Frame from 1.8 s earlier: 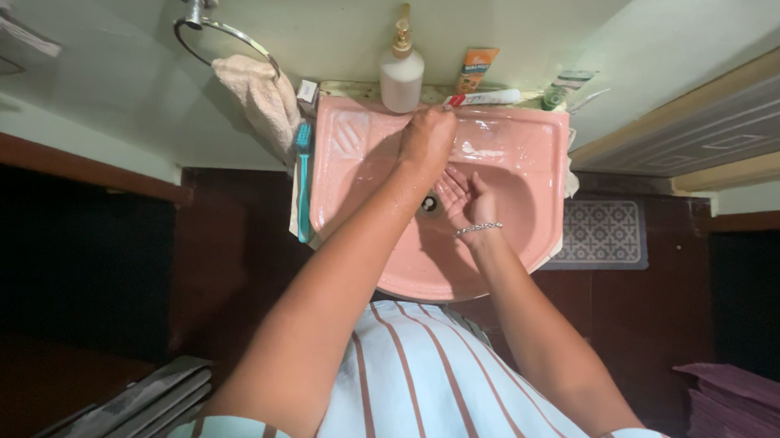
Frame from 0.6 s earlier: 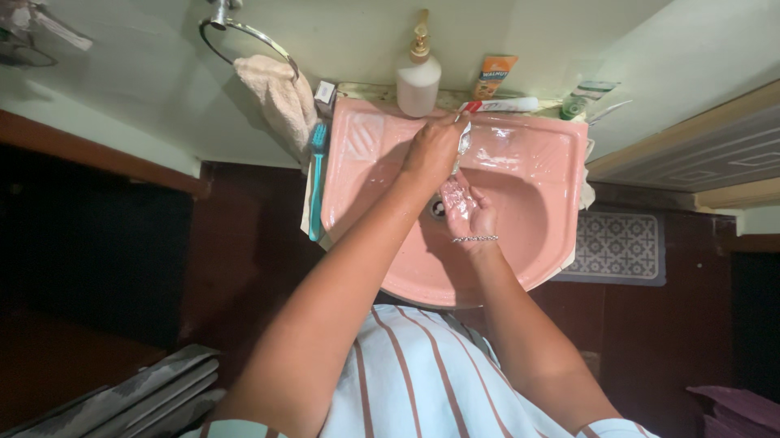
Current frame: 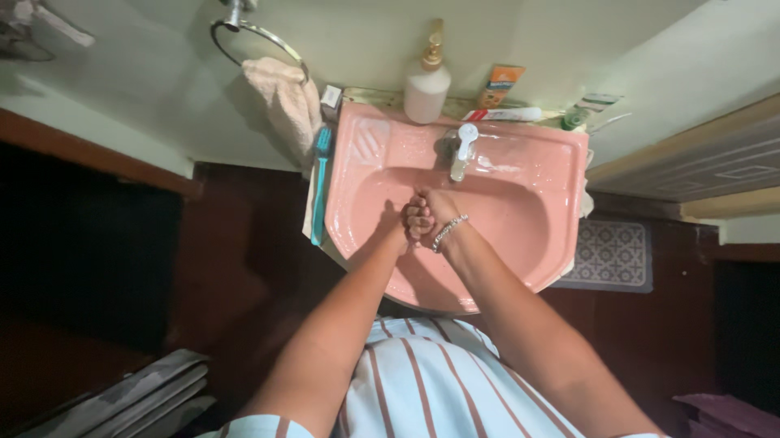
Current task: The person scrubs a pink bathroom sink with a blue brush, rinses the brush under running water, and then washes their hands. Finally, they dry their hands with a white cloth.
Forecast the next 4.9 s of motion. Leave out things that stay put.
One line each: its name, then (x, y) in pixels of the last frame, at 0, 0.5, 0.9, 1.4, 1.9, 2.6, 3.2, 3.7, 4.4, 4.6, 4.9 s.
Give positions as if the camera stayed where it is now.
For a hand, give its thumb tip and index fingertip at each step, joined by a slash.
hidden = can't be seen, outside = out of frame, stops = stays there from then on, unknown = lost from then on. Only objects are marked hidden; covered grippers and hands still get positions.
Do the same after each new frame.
left hand: (403, 196)/(424, 204) (402, 133)/(400, 135) (370, 97)/(372, 97) (373, 128)/(382, 120) (417, 257)/(420, 250) (422, 243)/(421, 236) (463, 166)/(462, 165) (477, 166)/(479, 161) (460, 176)/(486, 152) (459, 174)/(488, 152) (452, 174)/(482, 151)
right hand: (413, 184)/(427, 201) (409, 119)/(397, 115) (399, 96)/(380, 91) (412, 133)/(399, 122) (482, 257)/(482, 251) (479, 248)/(475, 241) (486, 189)/(468, 180) (481, 190)/(471, 180) (478, 193)/(465, 180) stops

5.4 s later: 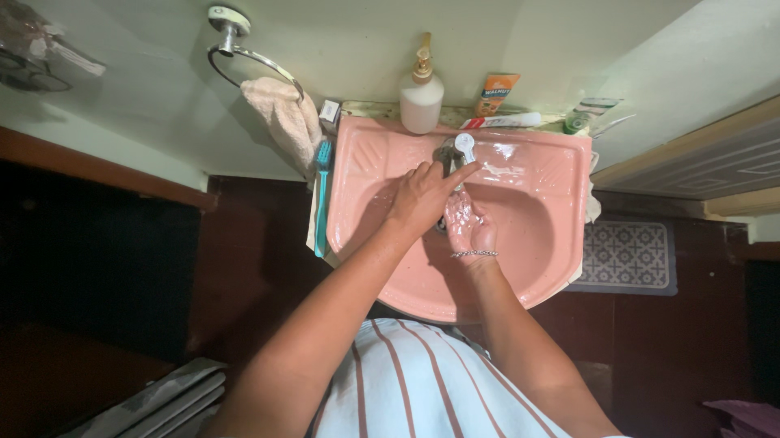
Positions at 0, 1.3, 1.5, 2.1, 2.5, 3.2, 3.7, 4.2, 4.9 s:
left hand: (444, 187)/(476, 161) (458, 183)/(464, 174) (450, 144)/(448, 139) (392, 150)/(397, 140) (392, 186)/(395, 181) (466, 173)/(465, 168) (457, 183)/(480, 163) (446, 186)/(473, 168) (420, 232)/(425, 227)
right hand: (476, 204)/(461, 189) (440, 136)/(444, 156) (441, 111)/(436, 127) (461, 130)/(440, 120) (498, 159)/(498, 155) (482, 194)/(466, 186) (475, 198)/(460, 183) (478, 205)/(462, 187) (419, 207)/(416, 215)

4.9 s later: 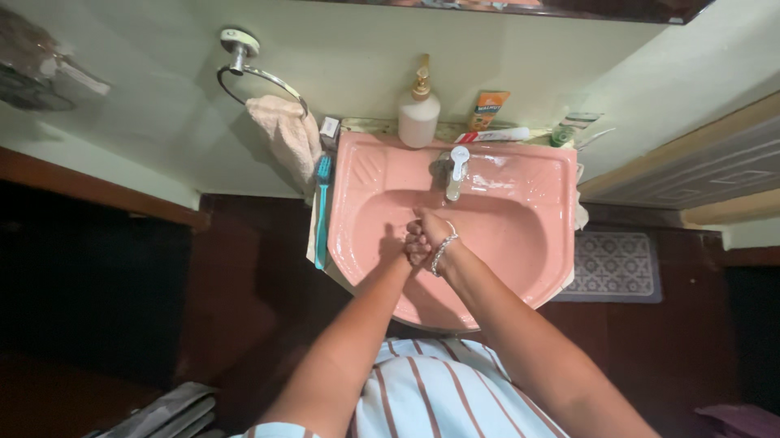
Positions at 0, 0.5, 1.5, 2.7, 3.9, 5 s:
left hand: (414, 241)/(418, 236) (387, 179)/(389, 179) (334, 177)/(338, 175) (439, 189)/(438, 167) (472, 166)/(476, 172) (418, 239)/(409, 243)
right hand: (412, 216)/(410, 223) (392, 167)/(393, 170) (351, 166)/(334, 170) (484, 212)/(456, 206) (468, 208)/(455, 198) (410, 212)/(411, 215)

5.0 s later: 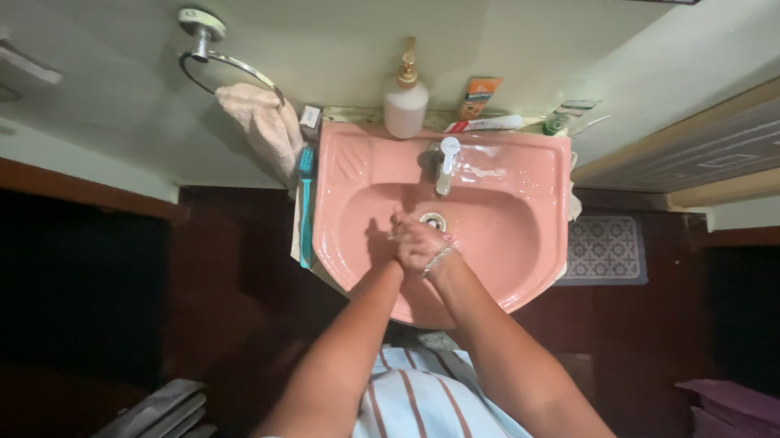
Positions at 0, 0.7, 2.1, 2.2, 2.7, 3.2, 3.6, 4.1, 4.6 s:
left hand: (409, 238)/(400, 242) (405, 298)/(386, 292) (405, 272)/(410, 266) (413, 272)/(418, 260) (398, 269)/(403, 253) (422, 211)/(421, 197) (446, 184)/(459, 150) (466, 184)/(451, 153) (448, 183)/(460, 138)
right hand: (400, 213)/(400, 217) (440, 299)/(432, 306) (560, 278)/(559, 265) (606, 278)/(605, 261) (541, 268)/(534, 255) (490, 210)/(466, 210) (464, 201)/(448, 195) (461, 208)/(447, 200) (475, 230)/(456, 214)

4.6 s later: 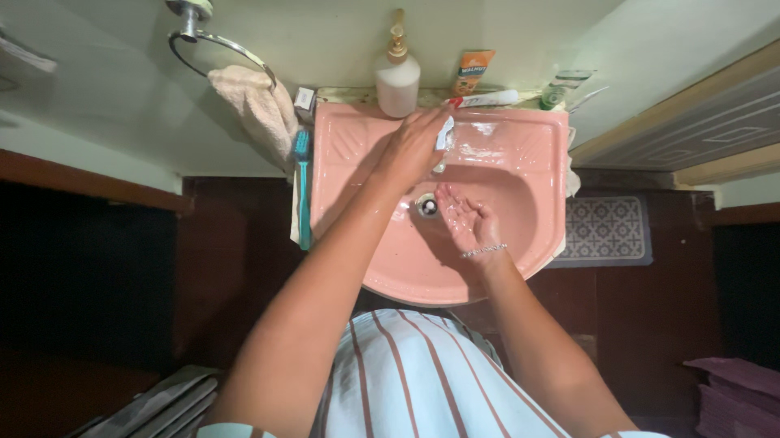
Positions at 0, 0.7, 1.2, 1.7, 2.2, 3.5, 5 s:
left hand: (441, 150)/(452, 102) (398, 198)/(392, 205) (316, 221)/(320, 215) (363, 283)/(384, 277) (345, 244)/(353, 236) (400, 186)/(399, 181) (415, 177)/(435, 146)
right hand: (471, 201)/(451, 186) (384, 180)/(385, 195) (338, 209)/(324, 202) (406, 274)/(394, 271) (406, 289)/(381, 281) (450, 215)/(437, 216) (459, 196)/(441, 179)

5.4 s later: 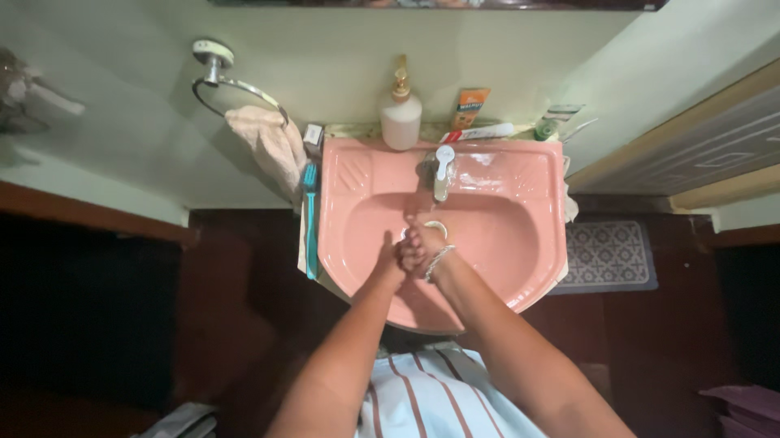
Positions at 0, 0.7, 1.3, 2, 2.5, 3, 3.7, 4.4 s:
left hand: (413, 244)/(408, 234) (373, 281)/(373, 279) (412, 329)/(424, 327) (382, 309)/(389, 304) (406, 308)/(413, 297) (397, 240)/(398, 232) (449, 190)/(436, 192) (447, 201)/(438, 196)
right hand: (407, 212)/(411, 230) (407, 284)/(387, 281) (479, 342)/(464, 335) (430, 329)/(414, 323) (522, 319)/(517, 313) (486, 260)/(479, 253) (480, 285)/(478, 277) (482, 286)/(477, 278)

